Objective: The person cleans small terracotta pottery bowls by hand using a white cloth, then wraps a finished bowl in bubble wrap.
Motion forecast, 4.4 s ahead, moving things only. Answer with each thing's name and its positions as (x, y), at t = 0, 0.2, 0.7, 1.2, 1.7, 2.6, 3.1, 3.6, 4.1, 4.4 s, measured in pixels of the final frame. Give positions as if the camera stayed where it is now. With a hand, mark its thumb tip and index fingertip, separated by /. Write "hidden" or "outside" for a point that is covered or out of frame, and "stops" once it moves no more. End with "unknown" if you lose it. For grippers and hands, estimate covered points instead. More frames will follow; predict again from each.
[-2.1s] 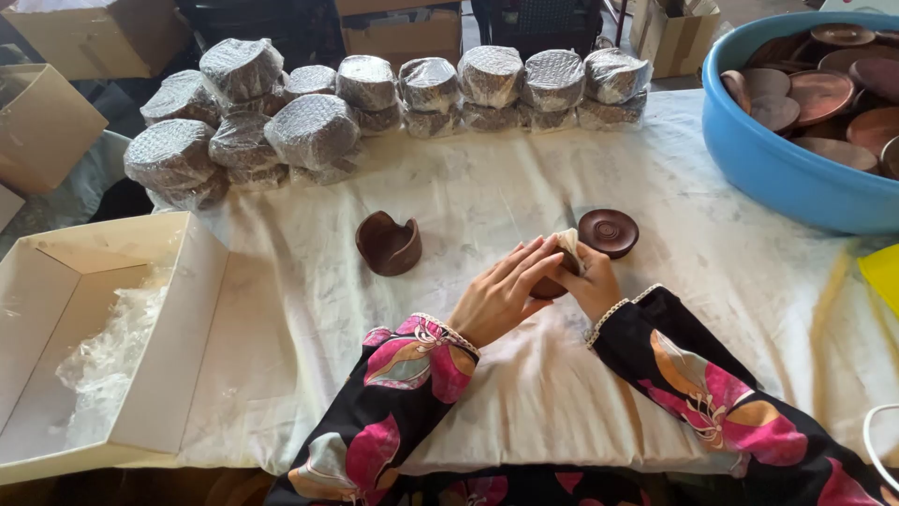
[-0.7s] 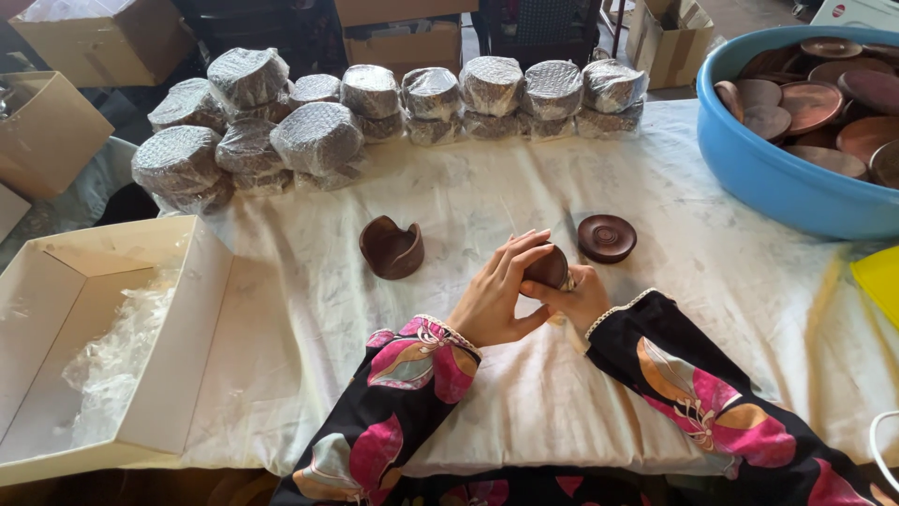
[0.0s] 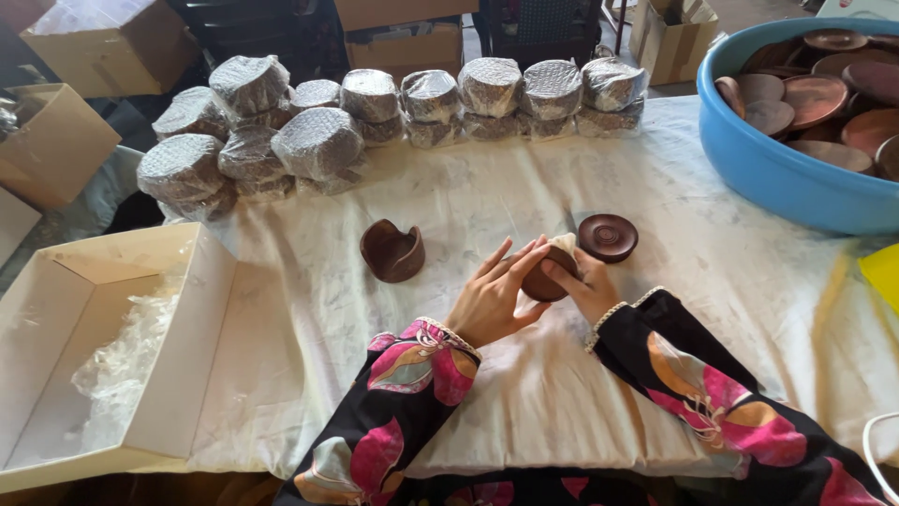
white cloth: (565, 243) (574, 251) (568, 246) (586, 251) (573, 260) (577, 270) (551, 289) (557, 285) (608, 257) (608, 253)
small brown terracotta dish: (549, 274) (548, 273) (536, 272) (537, 270) (538, 269) (534, 271) (380, 223) (391, 265) stops
left hand: (547, 303)/(544, 247) (546, 299)/(546, 248) (544, 298)/(532, 244) (547, 297)/(528, 246) (549, 300)/(531, 245) (546, 300)/(529, 239) (409, 218)/(344, 194) (401, 210)/(350, 190) (396, 209)/(361, 186) (414, 213)/(384, 188)
right hand: (549, 264)/(544, 249) (550, 261)/(553, 255) (564, 248)/(545, 244) (566, 248)/(568, 256) (546, 268)/(542, 260) (552, 263)/(556, 267) (561, 253)/(544, 270) (560, 257)/(555, 258) (575, 265)/(608, 224) (589, 249)/(605, 239)

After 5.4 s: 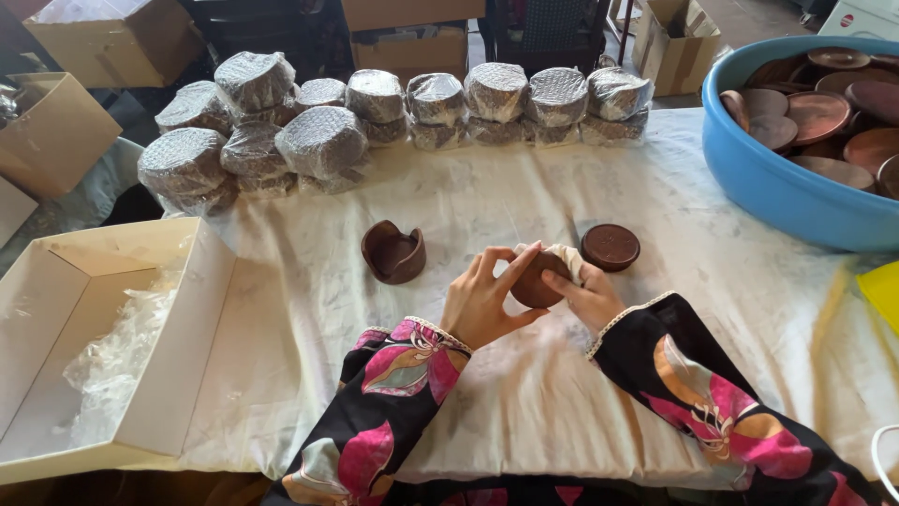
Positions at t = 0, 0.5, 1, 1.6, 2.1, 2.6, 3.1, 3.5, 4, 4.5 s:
white cloth: (563, 256) (577, 260) (569, 271) (571, 265) (577, 225) (549, 242) (534, 223) (531, 243) (533, 260) (553, 236)
small brown terracotta dish: (539, 280) (537, 278) (534, 276) (528, 237) (523, 235) (516, 238) (516, 253) (524, 252) (526, 240) (538, 233)
left hand: (541, 309)/(536, 242) (549, 311)/(528, 239) (555, 318)/(530, 236) (546, 257)/(499, 214) (549, 256)/(510, 212) (523, 253)/(498, 208) (494, 229)/(526, 227) (494, 230)/(539, 223) (494, 236)/(522, 231) (512, 238)/(532, 224)
right hand: (547, 271)/(535, 254) (550, 274)/(548, 259) (551, 273)/(537, 267) (581, 250)/(570, 248) (570, 236)/(583, 216) (543, 243)/(566, 209) (526, 257)/(522, 234) (540, 257)/(528, 225) (533, 275)/(528, 253) (545, 242)/(546, 212)

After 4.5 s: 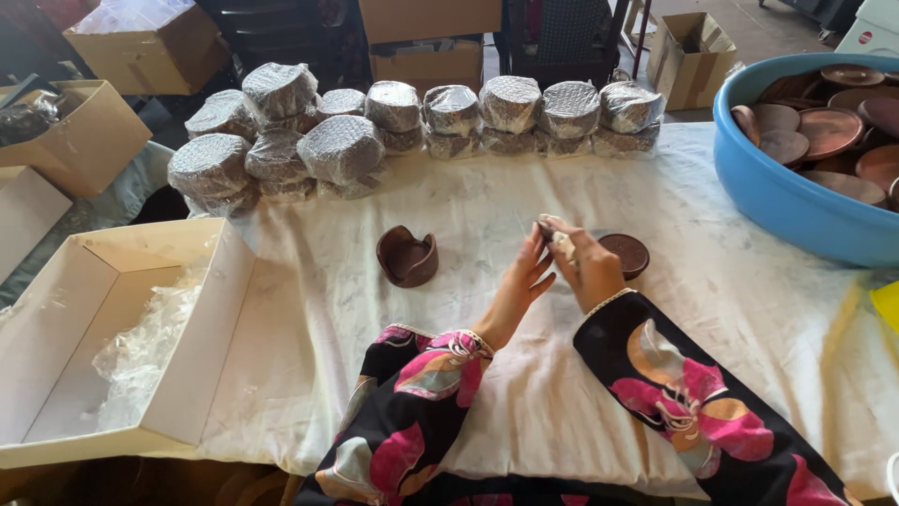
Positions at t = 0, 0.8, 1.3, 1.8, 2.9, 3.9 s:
white cloth: (560, 240) (592, 245) (596, 251) (596, 242) (574, 247) (592, 258)
small brown terracotta dish: (546, 236) (561, 251) (557, 249) (557, 254) (540, 253) (560, 253)
left hand: (520, 241)/(540, 229) (570, 283)/(560, 222) (563, 280)/(553, 226) (568, 286)/(557, 234) (575, 285)/(522, 226) (580, 297)/(541, 215)
right hand: (552, 246)/(554, 217) (560, 246)/(554, 235) (555, 247)/(568, 242) (567, 236)/(565, 236) (558, 242)/(559, 234) (575, 231)/(567, 249)

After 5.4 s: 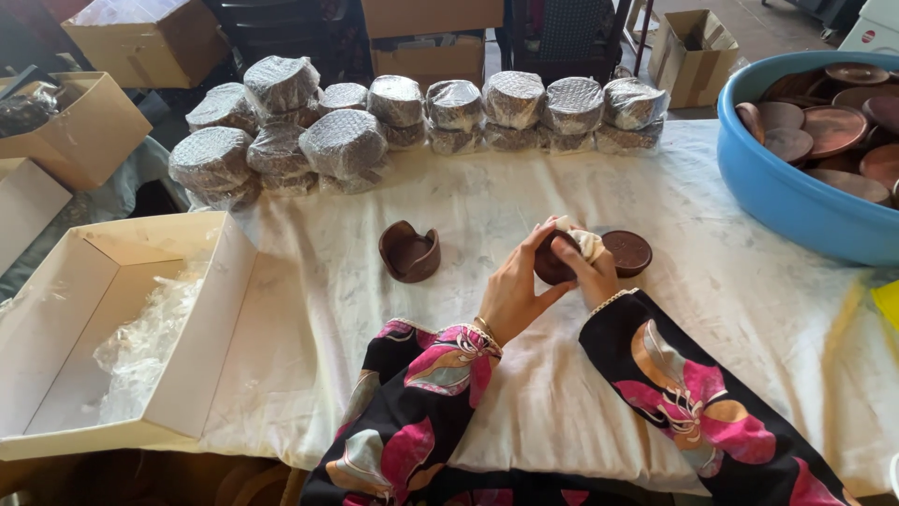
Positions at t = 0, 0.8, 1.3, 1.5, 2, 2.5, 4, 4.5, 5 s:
white cloth: (583, 242) (582, 260) (579, 263) (577, 256) (573, 239) (587, 250) (569, 267) (606, 247) (600, 252)
small brown terracotta dish: (556, 259) (556, 257) (554, 251) (554, 248) (555, 254) (544, 260) (415, 255) stops
small brown terracotta dish: (627, 250) (627, 250) (627, 250) (627, 250) (627, 250) (627, 250) (627, 250) (604, 240) (596, 244)
left hand: (571, 286)/(545, 221) (566, 286)/(551, 226) (570, 289)/(546, 221) (571, 293)/(544, 217) (571, 281)/(548, 216) (565, 288)/(540, 222) (416, 202)/(407, 202) (458, 206)/(452, 206) (511, 236)/(505, 239)
right hand: (561, 242)/(556, 234) (543, 262)/(543, 258) (550, 247)/(545, 268) (572, 233)/(538, 256) (600, 223)/(570, 223) (558, 239)/(562, 246) (553, 244)/(552, 263) (591, 259)/(616, 234) (585, 269)/(612, 234)

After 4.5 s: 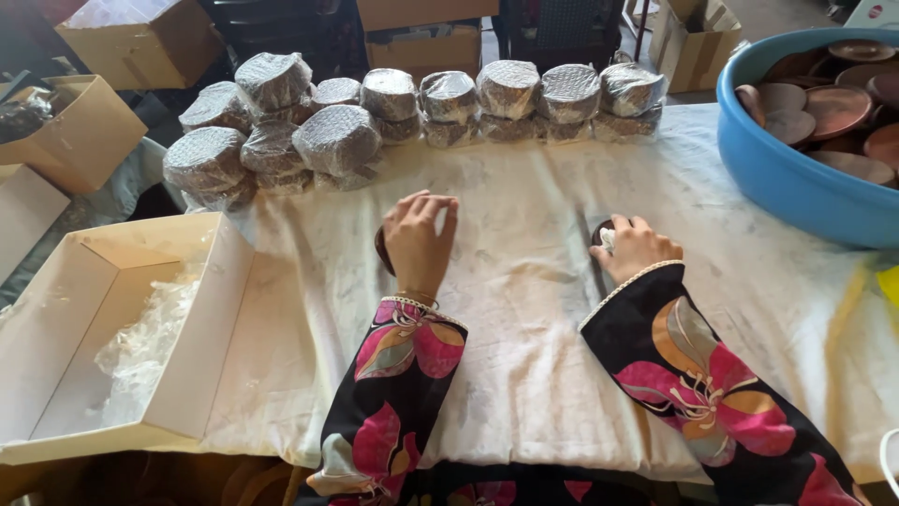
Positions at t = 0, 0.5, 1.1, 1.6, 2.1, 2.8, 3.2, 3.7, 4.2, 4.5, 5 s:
white cloth: (607, 239) (601, 245) (536, 232) (523, 280) (534, 270) (531, 278) (526, 267) (546, 258) (547, 263) (553, 259) (535, 261)
small brown terracotta dish: (604, 233) (596, 238) (557, 240) (526, 241) (531, 246) (529, 250) (528, 252) (531, 255) (532, 260) (535, 258) (522, 261)
left hand: (453, 202)/(447, 202) (508, 231)/(502, 235) (510, 237)/(550, 237) (498, 240)/(527, 250) (503, 241)/(535, 246) (507, 242)/(536, 249) (504, 242)/(532, 246) (502, 241)/(534, 244) (511, 241)/(540, 246) (509, 239)/(541, 243) (496, 236)/(536, 235)
right hand: (592, 252)/(617, 225) (585, 262)/(612, 226) (521, 286)/(524, 232) (530, 290)/(519, 269) (532, 277)/(520, 247) (533, 287)/(523, 265) (535, 279)/(521, 260) (547, 283)/(533, 272) (550, 267)/(538, 258) (551, 288)/(544, 286) (537, 283)/(523, 239)

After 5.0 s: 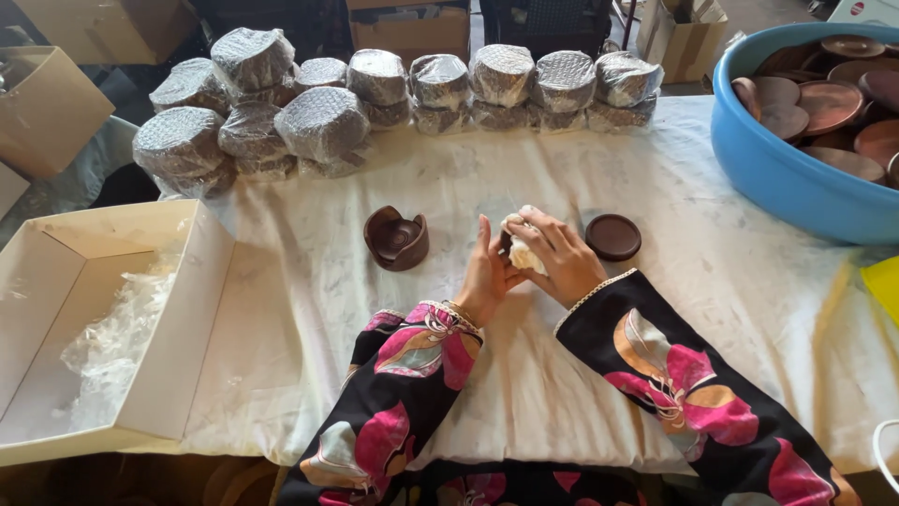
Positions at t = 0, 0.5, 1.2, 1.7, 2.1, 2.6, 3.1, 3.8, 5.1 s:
white cloth: (523, 245) (566, 234) (544, 218) (542, 226) (550, 236) (578, 236) (538, 222) (582, 226) (548, 260)
small brown terracotta dish: (510, 245) (528, 239) (518, 221) (517, 219) (526, 213) (520, 237) (522, 230) (542, 225) (396, 229)
left hand: (483, 220)/(522, 219) (516, 229)/(535, 224) (461, 216)/(527, 217) (455, 215)/(519, 211) (486, 217)/(518, 209) (516, 230)/(522, 221) (484, 222)/(528, 204) (524, 232)/(506, 191) (422, 235)/(373, 212)
right hand: (524, 267)/(511, 222) (539, 232)/(555, 230) (516, 264)/(512, 223) (516, 255)/(519, 209) (543, 244)/(534, 207) (543, 232)/(562, 232) (505, 265)/(532, 197) (569, 214)/(564, 212) (544, 228)/(539, 246)

